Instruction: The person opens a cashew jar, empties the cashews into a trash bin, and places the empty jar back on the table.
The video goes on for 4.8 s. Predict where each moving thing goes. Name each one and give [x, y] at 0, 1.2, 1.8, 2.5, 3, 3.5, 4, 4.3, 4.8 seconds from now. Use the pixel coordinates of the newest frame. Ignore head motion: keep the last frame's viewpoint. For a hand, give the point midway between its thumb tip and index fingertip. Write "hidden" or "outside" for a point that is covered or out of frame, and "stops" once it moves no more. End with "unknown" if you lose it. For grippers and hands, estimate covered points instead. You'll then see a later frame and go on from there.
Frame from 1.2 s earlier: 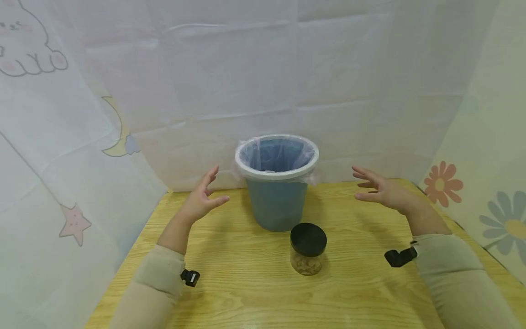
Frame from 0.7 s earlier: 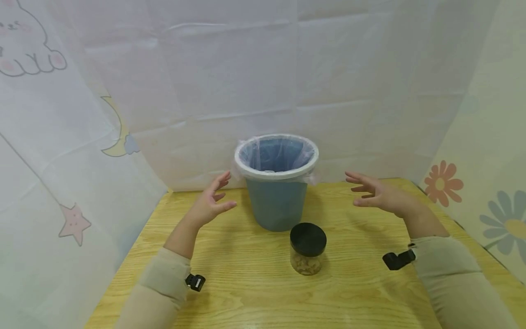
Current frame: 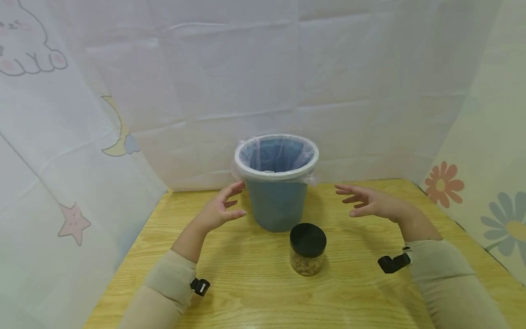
left hand: [250, 197] [261, 205] [268, 208] [280, 215] [288, 221] [294, 220] [295, 224] [296, 225] [302, 230]
right hand: [349, 200] [346, 204] [344, 208] [343, 211] [339, 216] [333, 220] [331, 223] stops

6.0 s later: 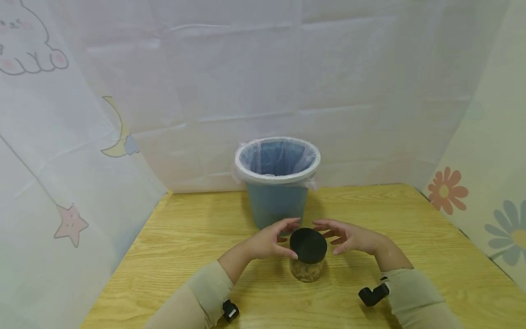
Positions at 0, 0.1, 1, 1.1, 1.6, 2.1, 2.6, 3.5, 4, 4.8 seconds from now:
clear cashew jar with black lid: [307, 255] [307, 255] [307, 255] [307, 255] [307, 255] [307, 255] [308, 254] [309, 250] [310, 247] [311, 241]
right hand: [328, 236] [328, 237] [327, 240] [326, 240] [325, 242] [323, 244] [321, 245] [322, 241] [322, 237] [321, 233]

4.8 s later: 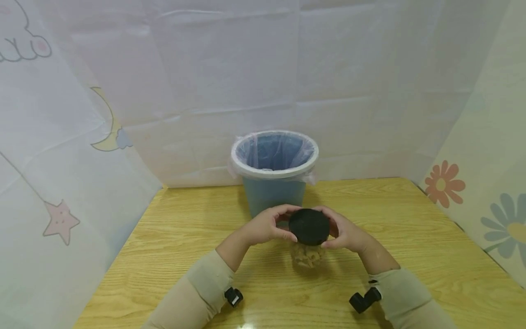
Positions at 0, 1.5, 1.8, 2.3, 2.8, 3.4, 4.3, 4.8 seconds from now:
clear cashew jar with black lid: [309, 238] [312, 220] [309, 220] [308, 221] [307, 219] [308, 219] [309, 220] [312, 216]
right hand: [319, 229] [323, 212] [320, 212] [321, 213] [317, 218] [316, 218] [316, 219] [319, 215]

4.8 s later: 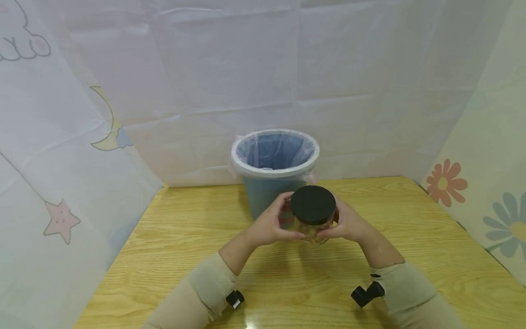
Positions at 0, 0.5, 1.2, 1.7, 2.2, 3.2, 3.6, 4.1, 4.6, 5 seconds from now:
right hand: [319, 215] [319, 213] [316, 218] [313, 218] [312, 219] [314, 218] [314, 218] [313, 219] [314, 225] [315, 221]

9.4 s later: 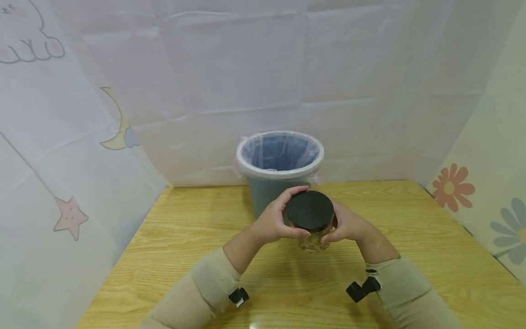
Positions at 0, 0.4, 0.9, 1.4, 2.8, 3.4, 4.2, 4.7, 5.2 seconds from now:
left hand: [316, 209] [315, 211] [315, 210] [313, 211] [314, 214] [311, 208] [298, 205] [300, 211] [304, 215]

